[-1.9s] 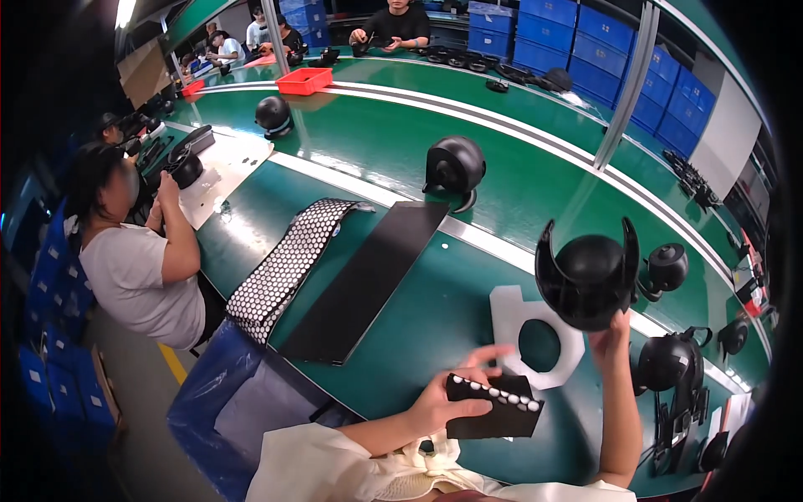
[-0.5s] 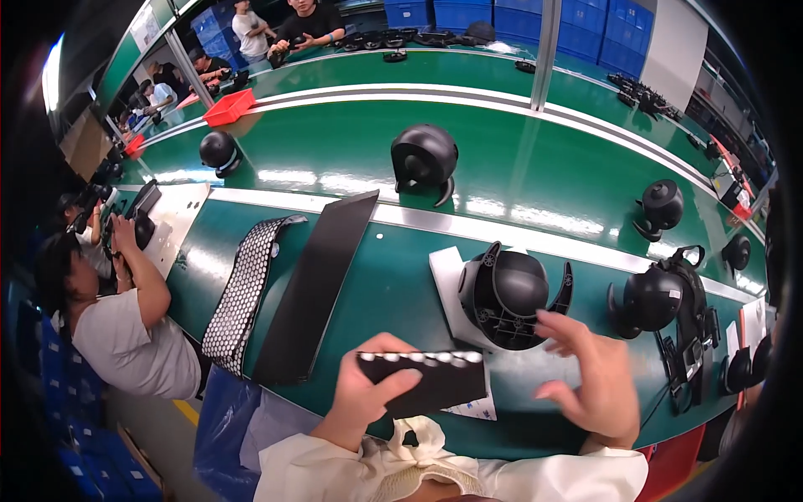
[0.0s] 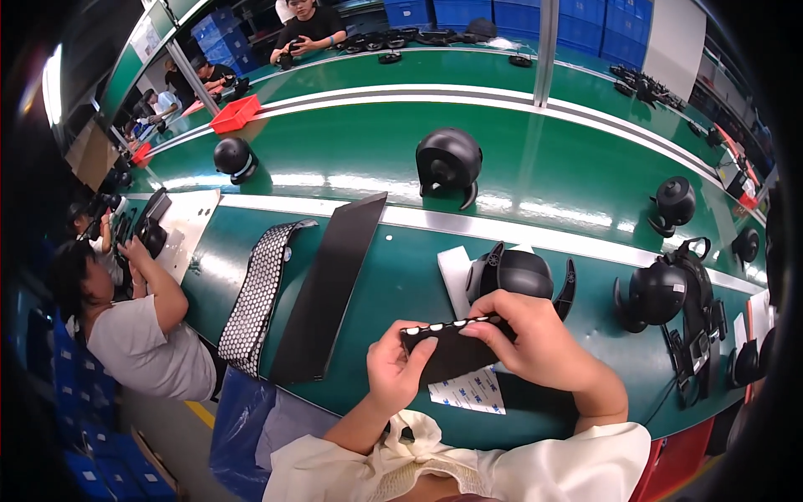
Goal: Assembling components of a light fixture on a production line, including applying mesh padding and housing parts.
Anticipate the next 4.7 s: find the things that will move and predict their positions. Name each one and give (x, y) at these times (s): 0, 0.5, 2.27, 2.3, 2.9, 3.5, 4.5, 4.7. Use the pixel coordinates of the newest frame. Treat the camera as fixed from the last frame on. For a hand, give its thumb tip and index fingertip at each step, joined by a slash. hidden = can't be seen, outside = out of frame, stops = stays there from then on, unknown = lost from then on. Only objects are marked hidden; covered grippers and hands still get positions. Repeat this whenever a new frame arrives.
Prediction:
black sheet of white adhesive dots: (454, 348) (447, 369) (493, 365) (495, 370) (500, 379) (503, 376) (504, 374) (497, 374)
left hand: (431, 343)/(429, 330) (456, 361)/(452, 356) (481, 365)/(469, 359) (484, 370)/(474, 363) (501, 400)/(499, 382) (499, 394)/(495, 372) (499, 391)/(492, 371) (489, 389)/(486, 369)
right hand: (471, 335)/(477, 318) (476, 376)/(462, 357) (522, 306)/(548, 258) (518, 300)/(540, 255) (527, 258)/(530, 204) (517, 263)/(517, 223) (526, 287)/(521, 244) (584, 253)/(587, 234)

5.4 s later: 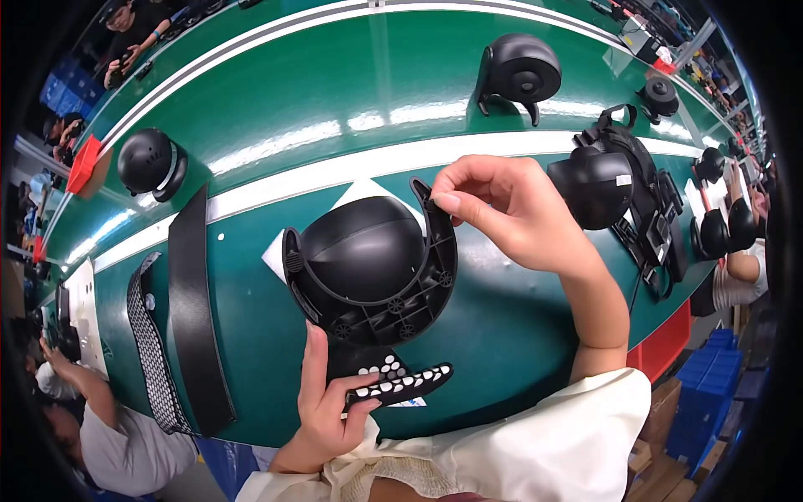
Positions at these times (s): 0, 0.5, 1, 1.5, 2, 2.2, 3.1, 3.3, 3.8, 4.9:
black round fixture housing with horned base: (369, 266) (371, 265) (373, 265) (375, 264) (378, 265) (375, 263) (350, 257) stops
black sheet of white adhesive dots: (394, 378) (395, 379) (391, 378) (392, 377) (394, 378) (391, 377) (310, 397) (308, 400) (309, 406) (343, 416)
left hand: (375, 394)/(364, 377) (378, 396)/(365, 374) (379, 396)/(364, 376) (381, 394)/(366, 374) (385, 395)/(370, 376) (382, 394)/(367, 375) (307, 394)/(283, 381) (300, 391)/(283, 381) (315, 401)/(298, 392) (345, 433)/(325, 422)
right hand: (442, 203)/(439, 202) (443, 201)/(440, 203) (443, 215)/(438, 198) (433, 216)/(437, 205) (435, 201)/(415, 235) (430, 196)/(410, 232) (338, 389)/(320, 365) (334, 388)/(320, 379) (379, 394)/(329, 383) (335, 371)/(278, 293)

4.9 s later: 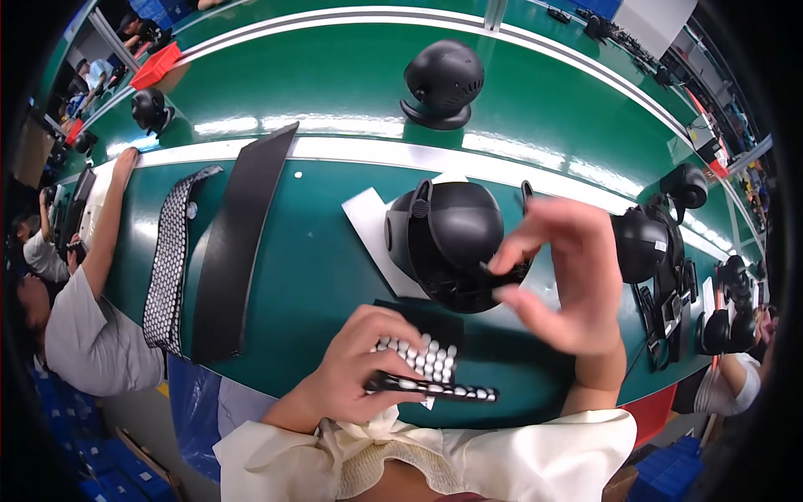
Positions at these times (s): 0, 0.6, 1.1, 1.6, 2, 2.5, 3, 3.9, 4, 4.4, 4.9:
black sheet of white adhesive dots: (427, 370) (452, 348) (453, 348) (454, 347) (446, 351) (445, 352) (450, 346) stops
left hand: (417, 390)/(409, 372) (431, 371)/(417, 354) (429, 369)/(418, 352) (437, 368)/(417, 352) (432, 374)/(408, 354) (428, 373)/(408, 354) (429, 375)/(413, 360) (433, 369)/(408, 357) (434, 367)/(409, 355) (440, 365)/(413, 351) (431, 363)/(419, 345)
right hand: (496, 301)/(521, 209) (461, 284)/(454, 233) (456, 284)/(451, 244) (456, 288)/(441, 260) (448, 309)/(426, 281) (442, 304)/(409, 285) outside (517, 239)/(523, 233) (536, 243)/(538, 241) (538, 251)/(536, 262) (525, 269)/(522, 271)

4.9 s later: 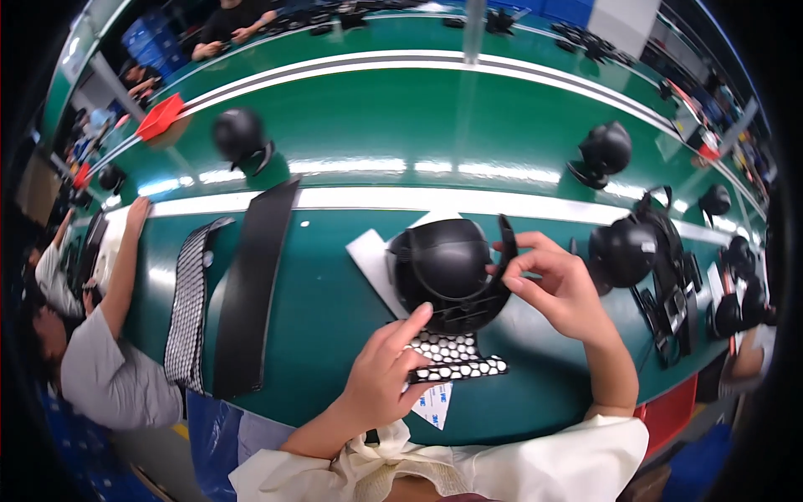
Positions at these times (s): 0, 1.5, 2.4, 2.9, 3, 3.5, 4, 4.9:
black round fixture housing with horned base: (447, 272) (446, 267) (428, 256) stops
black sheet of white adhesive dots: (452, 356) (455, 358) (398, 364) (404, 354) (403, 353) (393, 362) (413, 390) (347, 286)
left hand: (437, 379)/(424, 362) (432, 374)/(430, 361) (392, 374)/(385, 339) (371, 342)/(375, 319) (376, 340)/(378, 319) (388, 357)/(379, 330) (384, 365)/(364, 354) (383, 322)/(373, 311)
right hand: (512, 283)/(509, 285) (521, 294)/(520, 285) (493, 274)/(491, 278) (496, 239)/(496, 280) (495, 239)/(495, 281) (465, 367)/(485, 324) (438, 375)/(443, 361) (759, 285)/(764, 291)

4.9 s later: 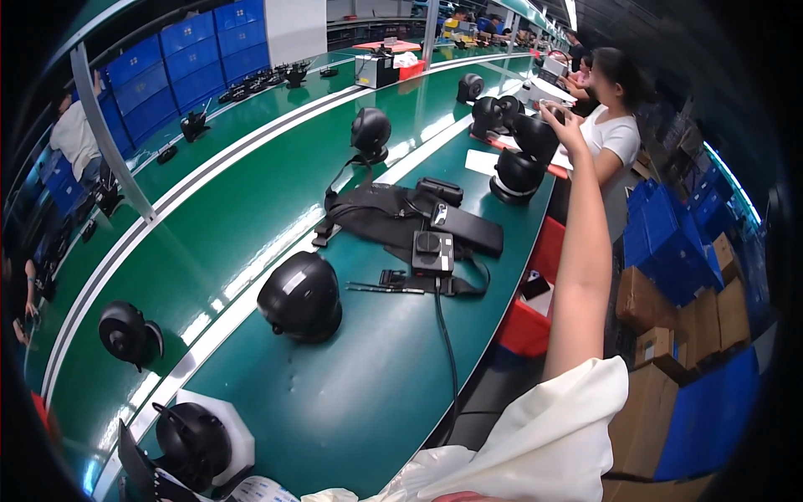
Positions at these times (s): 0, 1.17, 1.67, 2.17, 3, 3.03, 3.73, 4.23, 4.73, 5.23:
black sheet of white adhesive dots: (176, 489) hidden hidden hidden outside outside outside outside outside outside
black round fixture housing with horned base: (534, 138) (600, 141) (560, 185) (567, 101) (545, 131) (528, 134) (536, 135) stops
black round fixture housing with horned base: (128, 334) (128, 334) (128, 334) (128, 334) (128, 334) (128, 334) (221, 244) (179, 264) stops
right hand: (543, 112)/(556, 107) (615, 159)/(599, 139) (592, 195)/(559, 164) (602, 103)/(583, 97) (487, 81)/(493, 84) (497, 78)/(499, 78) (200, 230)/(206, 209) (133, 410)/(137, 381) (406, 142)/(399, 112) (430, 143)/(447, 127)

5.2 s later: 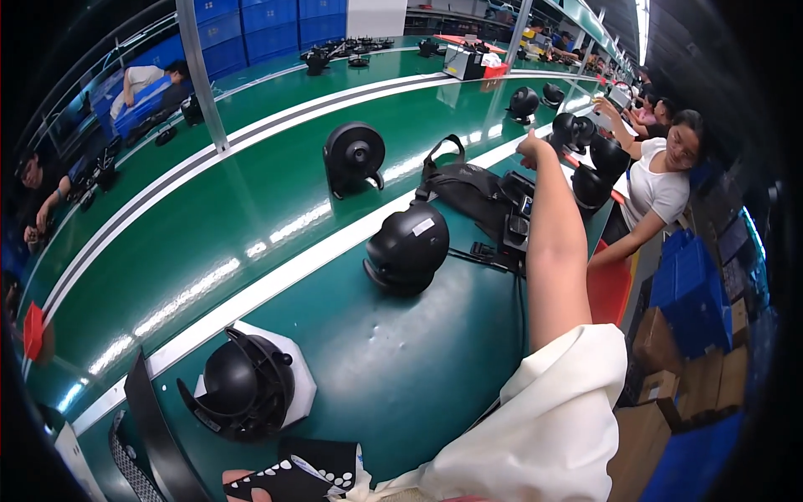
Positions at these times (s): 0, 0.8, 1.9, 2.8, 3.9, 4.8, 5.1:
black sheet of white adhesive dots: (291, 474) (304, 479) (308, 471) (308, 469) (317, 488) (306, 479) (307, 487)
black round fixture housing with horned base: hidden hidden hidden hidden (658, 264) (385, 377) (403, 387)
left hand: (258, 485)/(243, 465) (297, 490)/(269, 467) (276, 479)/(272, 463) (276, 475)/(276, 455) (306, 500)/(281, 480) (308, 486)/(278, 463) (304, 485)/(290, 477)
right hand: (514, 142)/(528, 132) (523, 162)/(534, 152) (535, 159)/(542, 174) (541, 141)/(540, 142) (686, 294)/(671, 265) (402, 366)/(378, 332) (324, 479)/(313, 459)

